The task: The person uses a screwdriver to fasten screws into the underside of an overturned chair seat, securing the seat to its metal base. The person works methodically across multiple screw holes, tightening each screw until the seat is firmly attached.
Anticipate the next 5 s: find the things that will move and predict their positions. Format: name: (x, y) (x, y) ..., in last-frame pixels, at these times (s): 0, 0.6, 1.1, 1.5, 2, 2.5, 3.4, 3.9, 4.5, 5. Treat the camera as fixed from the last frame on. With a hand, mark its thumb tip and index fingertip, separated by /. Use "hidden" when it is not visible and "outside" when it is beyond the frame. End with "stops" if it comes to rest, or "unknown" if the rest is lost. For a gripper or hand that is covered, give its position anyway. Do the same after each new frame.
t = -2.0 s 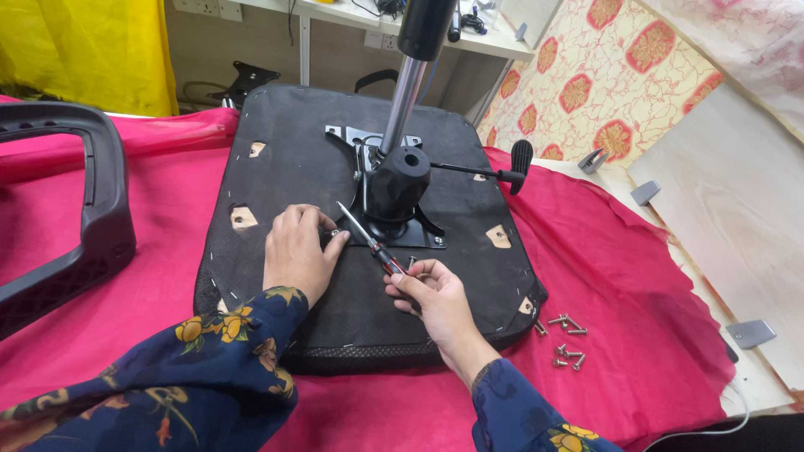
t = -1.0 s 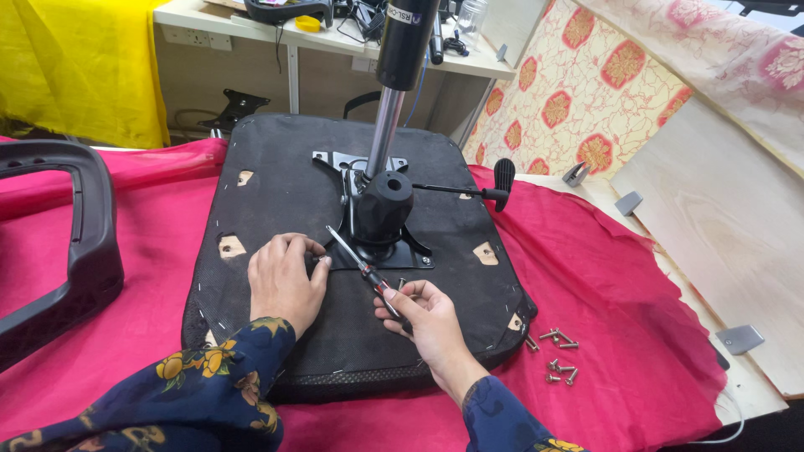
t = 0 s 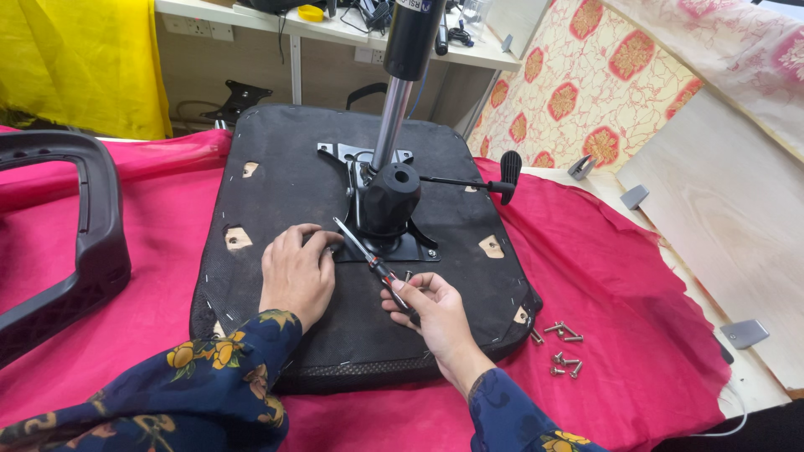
left hand: (329, 251)/(335, 238) (333, 254)/(328, 248) (337, 253)/(319, 250) (326, 254)/(334, 249) (336, 253)/(328, 248) (340, 255)/(321, 250) (331, 257)/(334, 251) (336, 254)/(323, 252) (335, 250)/(330, 241) (335, 254)/(328, 250)

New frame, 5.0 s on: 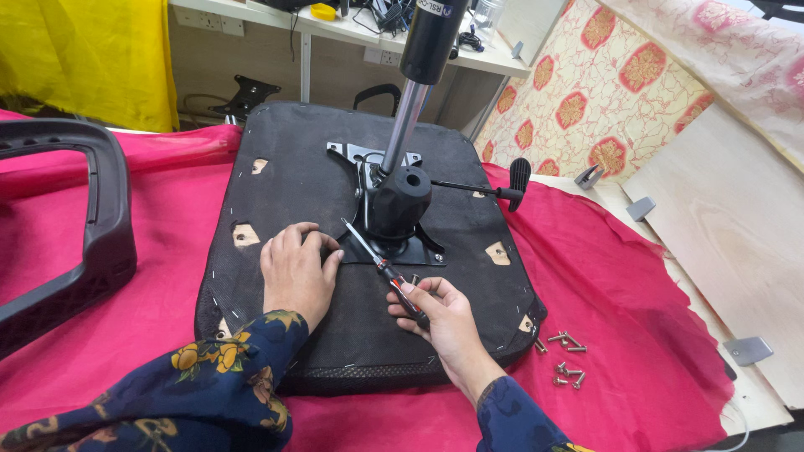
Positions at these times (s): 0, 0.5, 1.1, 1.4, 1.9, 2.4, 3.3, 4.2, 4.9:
red and black screwdriver: (386, 270) (389, 269) (401, 227) (393, 232) (399, 263) (385, 309) stops
left hand: (339, 253)/(332, 248) (337, 258)/(328, 245) (333, 258)/(326, 254) (334, 255)/(335, 248) (341, 264)/(340, 248) (346, 261)/(345, 239) (345, 255)/(331, 249) (356, 257)/(345, 244) (353, 256)/(353, 243)
right hand: (409, 284)/(415, 290) (410, 285)/(415, 285) (410, 214)/(432, 188) (399, 221)/(419, 193) (417, 241)/(433, 230) (429, 288)/(424, 292) stops

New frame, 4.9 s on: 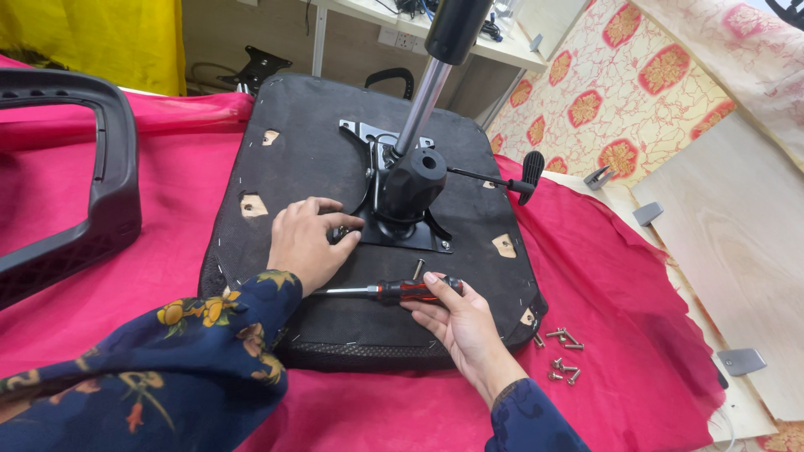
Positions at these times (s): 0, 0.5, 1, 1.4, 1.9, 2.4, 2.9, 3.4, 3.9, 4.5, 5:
left hand: (356, 235)/(357, 222) (353, 230)/(344, 227) (346, 232)/(346, 223) (360, 235)/(352, 223) (359, 230)/(336, 230) (348, 231)/(348, 224) (352, 235)/(355, 223) (360, 232)/(354, 222) (355, 232)/(339, 226) (339, 230)/(343, 223) (346, 232)/(339, 228)

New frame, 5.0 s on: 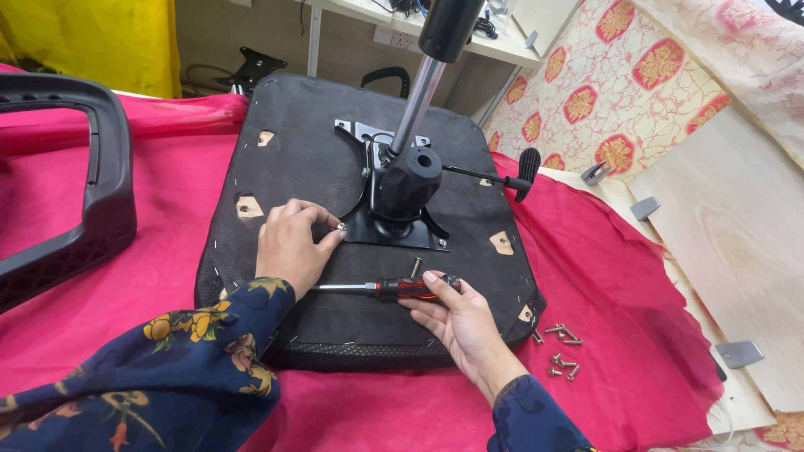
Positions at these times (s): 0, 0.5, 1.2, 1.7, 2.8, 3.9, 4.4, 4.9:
left hand: (341, 233)/(333, 229) (349, 233)/(337, 228) (341, 230)/(344, 224) (346, 231)/(334, 228) (347, 232)/(340, 226) (346, 233)/(347, 213) (352, 230)/(331, 228) (348, 231)/(335, 230)

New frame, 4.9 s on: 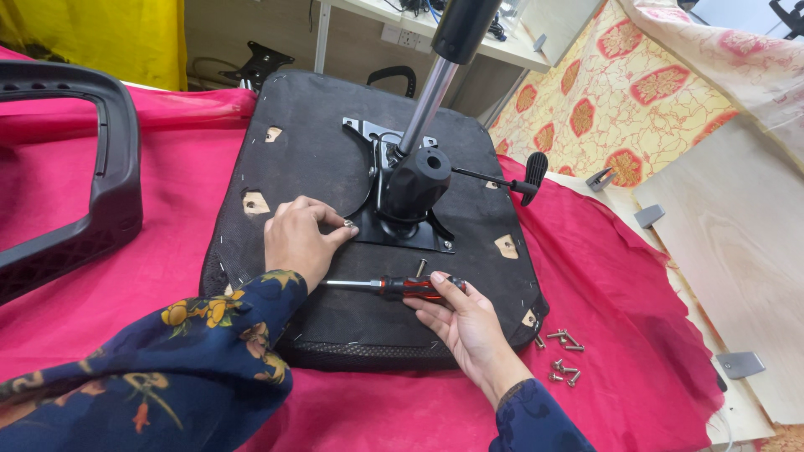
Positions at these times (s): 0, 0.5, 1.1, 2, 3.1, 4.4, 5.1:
red and black screwdriver: (392, 288) (392, 287) (392, 285) (393, 285) (391, 286) (392, 286) (437, 285)
silver screw: (348, 223) (349, 225) (347, 223) (349, 225) (349, 224) (347, 219) (368, 208)
left hand: (352, 231)/(339, 230) (353, 231)/(345, 226) (354, 229)/(339, 228) (353, 235)/(351, 222) (353, 230)/(344, 228) (352, 227)/(332, 227) (370, 212)/(370, 210)
right hand: (441, 274)/(431, 279) (442, 275)/(431, 280) (441, 274)/(431, 279) (442, 275)/(430, 278) (443, 277)/(432, 277) (440, 281)/(428, 279) (492, 303)/(476, 305)

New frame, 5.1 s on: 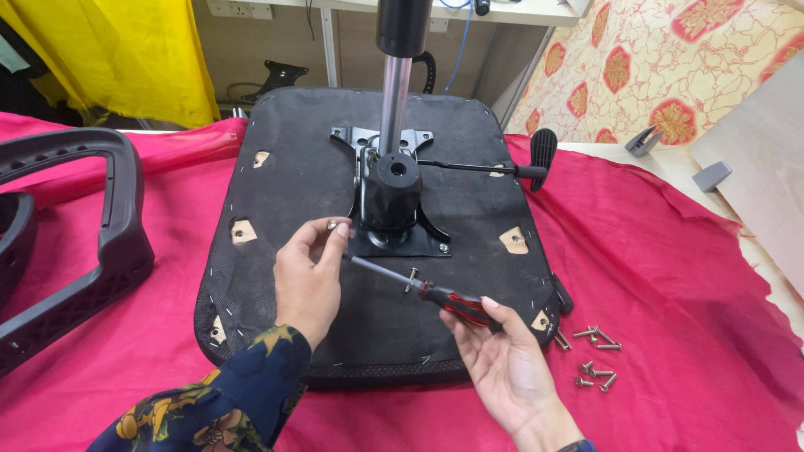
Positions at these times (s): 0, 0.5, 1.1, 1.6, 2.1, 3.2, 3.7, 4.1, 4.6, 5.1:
red and black screwdriver: (430, 291) (472, 280) (489, 309) (483, 307) (480, 308) (490, 309) (580, 332) (590, 333) (636, 316) (684, 328)
silver screw: (333, 226) (399, 268) (399, 272) (401, 272) hidden hidden (366, 280) stops
silver screw: (411, 279) (411, 279) (411, 279) (410, 273) (406, 277) (390, 269) (501, 294) (546, 313) stops
left hand: (341, 227)/(346, 224) (409, 277)/(398, 262) (408, 280)/(398, 270) (409, 281)/(399, 272) (415, 284)/(404, 259) (389, 271)/(396, 260) (501, 301)/(504, 286) (546, 318)/(554, 296) (548, 323)/(551, 315) (548, 328)/(548, 316)
right hand: (491, 305)/(474, 307) (509, 319)/(484, 289) (485, 320)/(473, 297) (479, 320)/(466, 297) (479, 320)/(463, 300) (490, 320)/(474, 308) (563, 329)/(554, 317) (570, 342)/(567, 324) (639, 354)/(670, 317) (726, 304)/(775, 267)

